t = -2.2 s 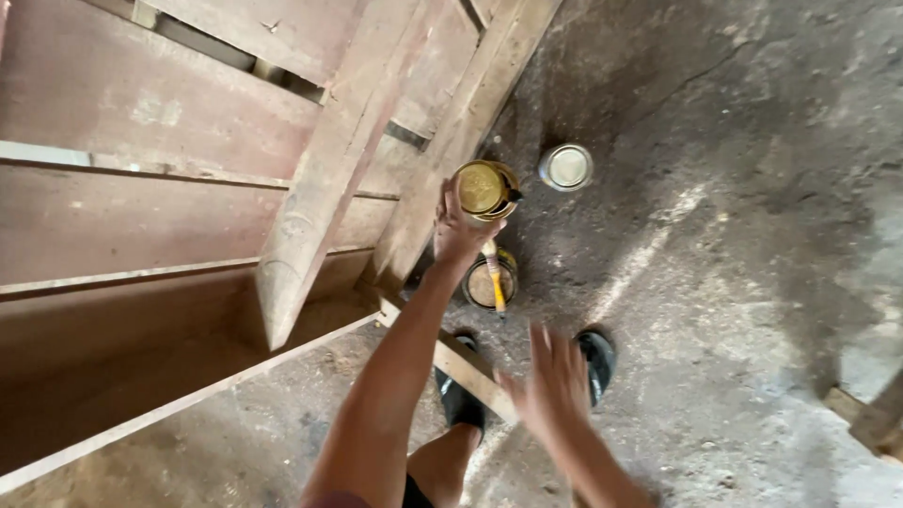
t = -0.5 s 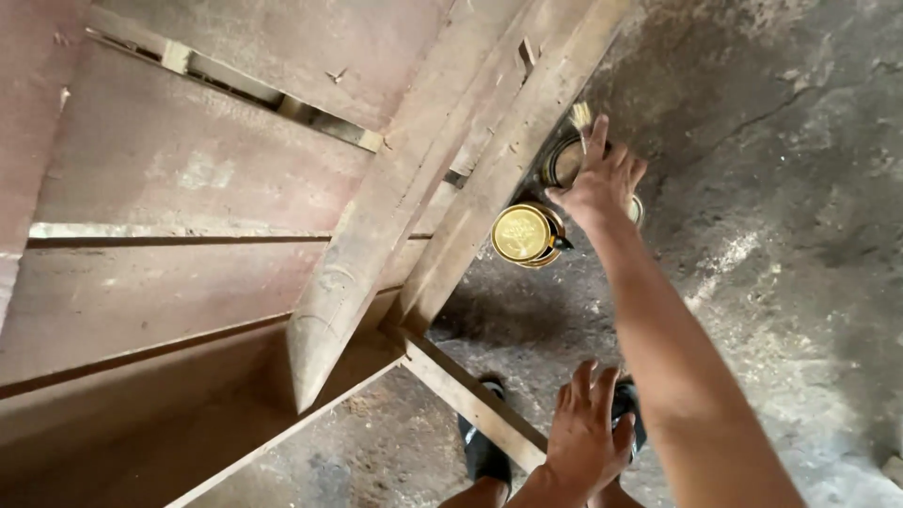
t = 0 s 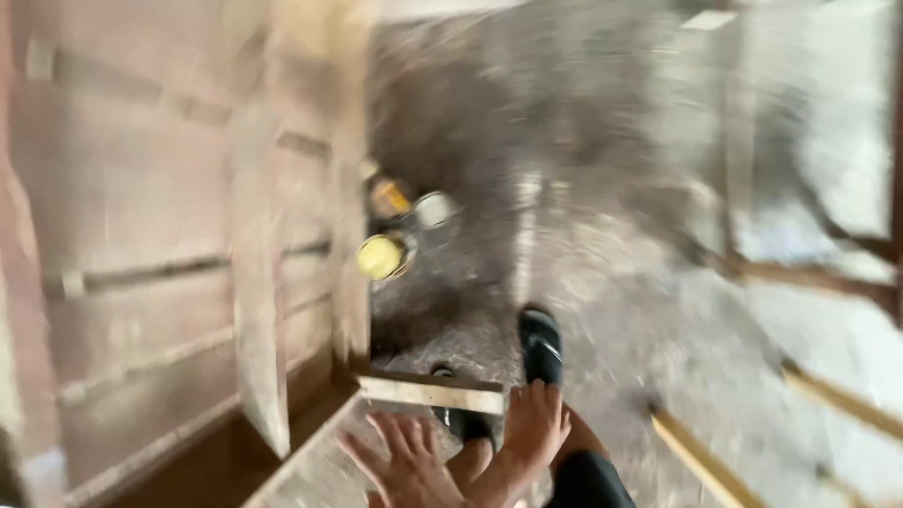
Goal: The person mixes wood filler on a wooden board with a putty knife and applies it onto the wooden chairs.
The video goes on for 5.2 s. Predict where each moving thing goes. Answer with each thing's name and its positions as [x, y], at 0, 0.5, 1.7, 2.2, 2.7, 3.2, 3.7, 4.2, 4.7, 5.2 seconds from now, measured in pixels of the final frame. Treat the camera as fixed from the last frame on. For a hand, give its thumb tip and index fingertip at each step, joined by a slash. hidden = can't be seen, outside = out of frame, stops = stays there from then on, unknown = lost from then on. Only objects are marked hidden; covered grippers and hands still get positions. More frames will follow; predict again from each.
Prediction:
left hand: [560, 422]/[549, 404] outside/[436, 497] outside outside unknown
right hand: [458, 364]/[479, 318] outside unknown

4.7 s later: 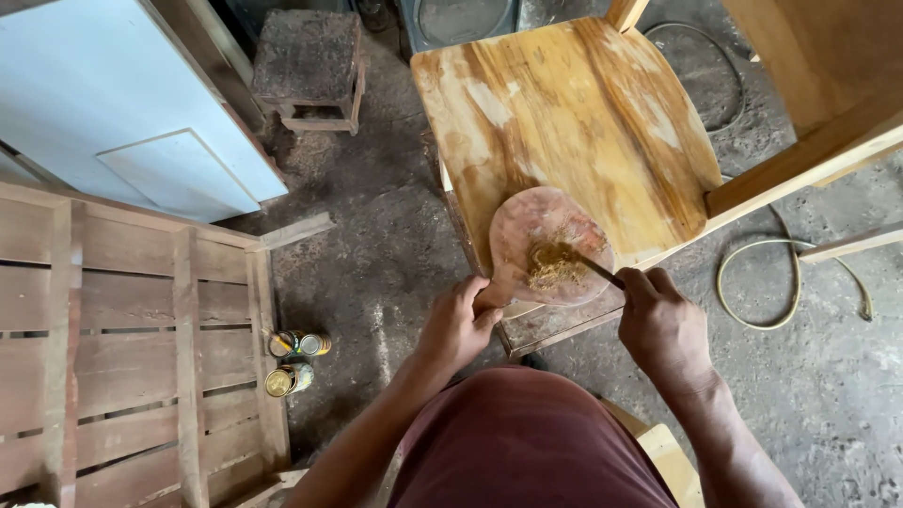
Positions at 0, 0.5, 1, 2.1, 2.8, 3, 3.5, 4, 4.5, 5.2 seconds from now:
black-handled putty knife: [597, 268] [589, 276] [592, 263] [572, 277] [575, 271] [573, 258] [590, 251] [601, 261] [582, 252] [542, 295]
right hand: [633, 288]/[623, 278] [611, 295]/[602, 281] [631, 287]/[606, 275] [599, 299]/[587, 286] [611, 279]/[569, 266] [617, 273]/[584, 263] [610, 263]/[591, 254] [617, 279]/[608, 265] [603, 266]/[597, 247] [572, 300]/[555, 280]

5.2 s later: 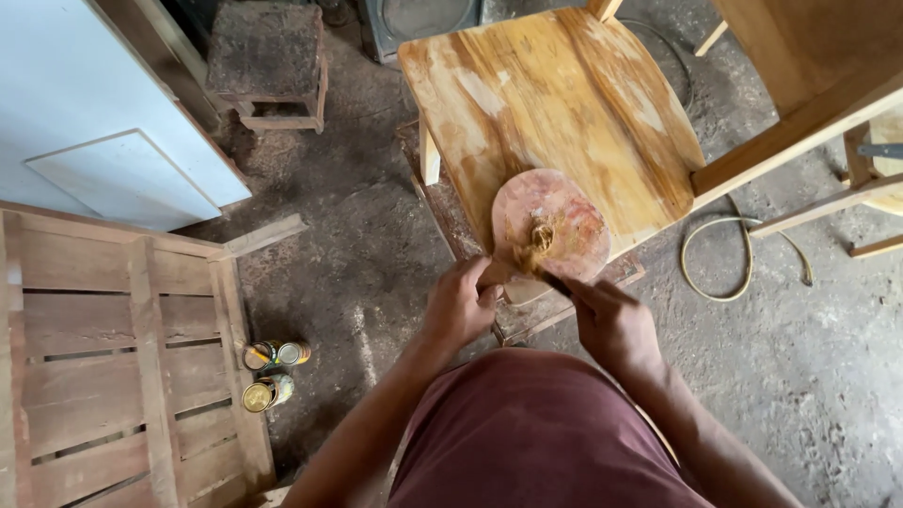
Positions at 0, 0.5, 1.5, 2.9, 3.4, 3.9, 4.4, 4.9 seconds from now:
black-handled putty knife: [556, 282] [593, 247] [575, 259] [578, 243] [574, 254] [582, 256] [603, 261] [594, 260]
right hand: [584, 285]/[566, 267] [621, 269]/[604, 260] [594, 268]/[581, 260] [595, 254]/[578, 246] [591, 269]/[584, 252] [616, 264]/[591, 258] [623, 275]/[610, 260] [617, 268]/[598, 260]

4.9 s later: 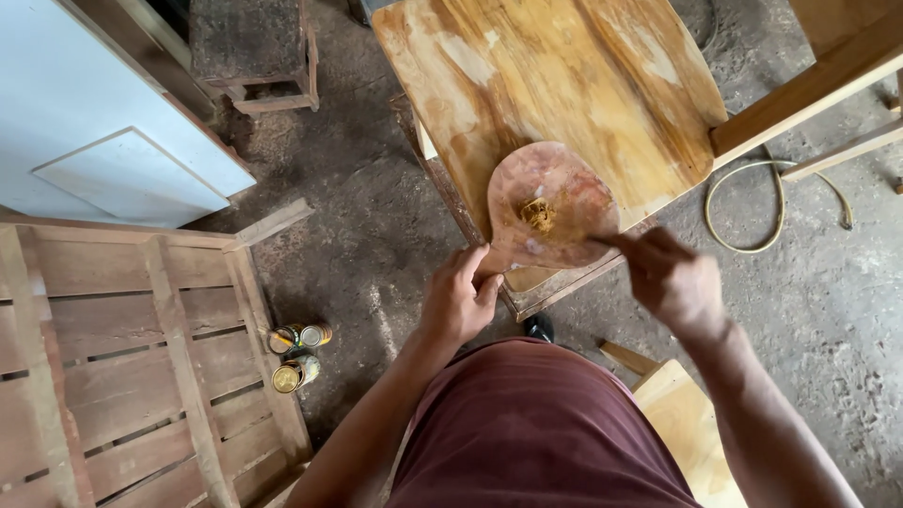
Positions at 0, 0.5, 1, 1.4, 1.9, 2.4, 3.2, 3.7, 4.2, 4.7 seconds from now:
black-handled putty knife: [601, 240] [582, 240] [594, 218] [578, 257] [584, 245] [574, 245] [574, 246] [603, 241] [603, 220] [620, 215]
right hand: [626, 247]/[605, 240] [623, 246]/[590, 239] [620, 214]/[599, 217] [598, 277]/[592, 258] [600, 261]/[592, 247] [590, 262]/[587, 243] [594, 253]/[586, 242] [630, 246]/[614, 243] [626, 229]/[607, 213] [664, 241]/[637, 223]

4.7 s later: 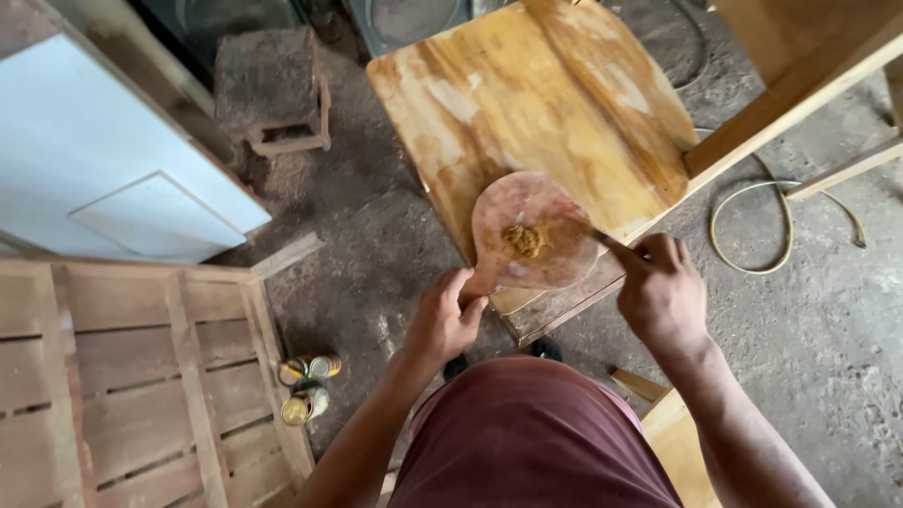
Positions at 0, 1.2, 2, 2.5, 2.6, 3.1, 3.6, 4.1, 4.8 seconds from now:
round wooden paddle board with filler: [533, 233] [533, 238] [531, 236] [537, 241] [536, 237] [536, 241] [537, 242] [536, 242] [540, 277]
black-handled putty knife: [598, 236] [586, 262] [612, 303] [595, 288] [594, 289] [628, 301] [602, 308] [604, 309] [693, 297]
left hand: [483, 296]/[471, 268] [504, 317]/[492, 295] [500, 314]/[488, 286] [489, 314]/[478, 270] [489, 315]/[476, 272] [488, 315]/[475, 272] [490, 314]/[475, 273] [488, 315]/[474, 273] [511, 357]/[491, 332]
right hand: [641, 259]/[614, 242] [586, 293]/[594, 269] [611, 320]/[621, 295] [589, 306]/[594, 293] [588, 311]/[594, 299] [653, 318]/[641, 306] [624, 323]/[617, 307] [625, 317]/[618, 302] [718, 330]/[700, 308]

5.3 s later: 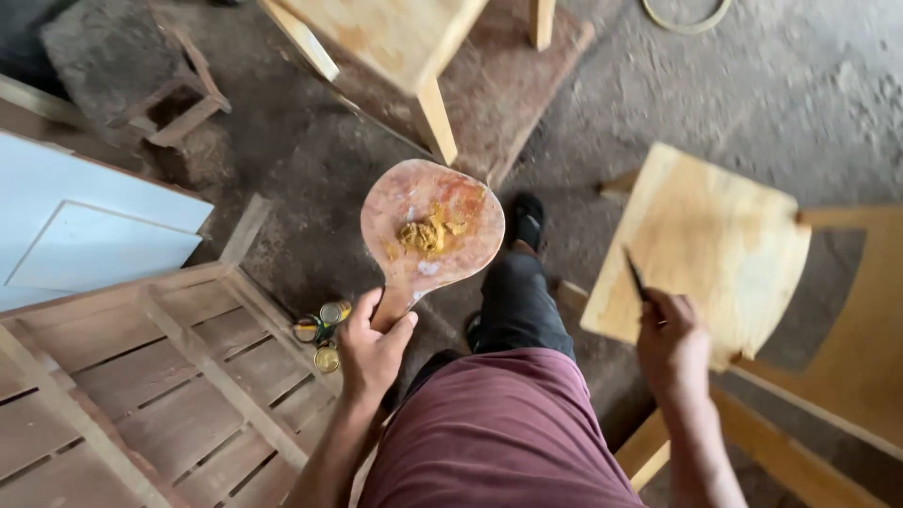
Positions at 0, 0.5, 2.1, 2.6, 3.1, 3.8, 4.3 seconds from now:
round wooden paddle board with filler: [430, 227] [538, 359] [576, 360] [577, 365] [599, 356] [612, 355] [619, 353]
black-handled putty knife: [636, 278] [564, 417] [601, 402] [733, 399] [714, 383] [693, 386] [754, 375]
left hand: [411, 319]/[392, 297] [510, 424]/[499, 401] [567, 391]/[566, 376] [563, 402]/[565, 393] [586, 375]/[583, 374] [583, 365]/[581, 356] [577, 366]/[577, 352]
right hand: [651, 304]/[650, 291] [555, 443]/[551, 438] [574, 401]/[578, 395] [726, 396]/[725, 395] [712, 381]/[708, 380] [683, 389]/[685, 389] [752, 374]/[747, 371]

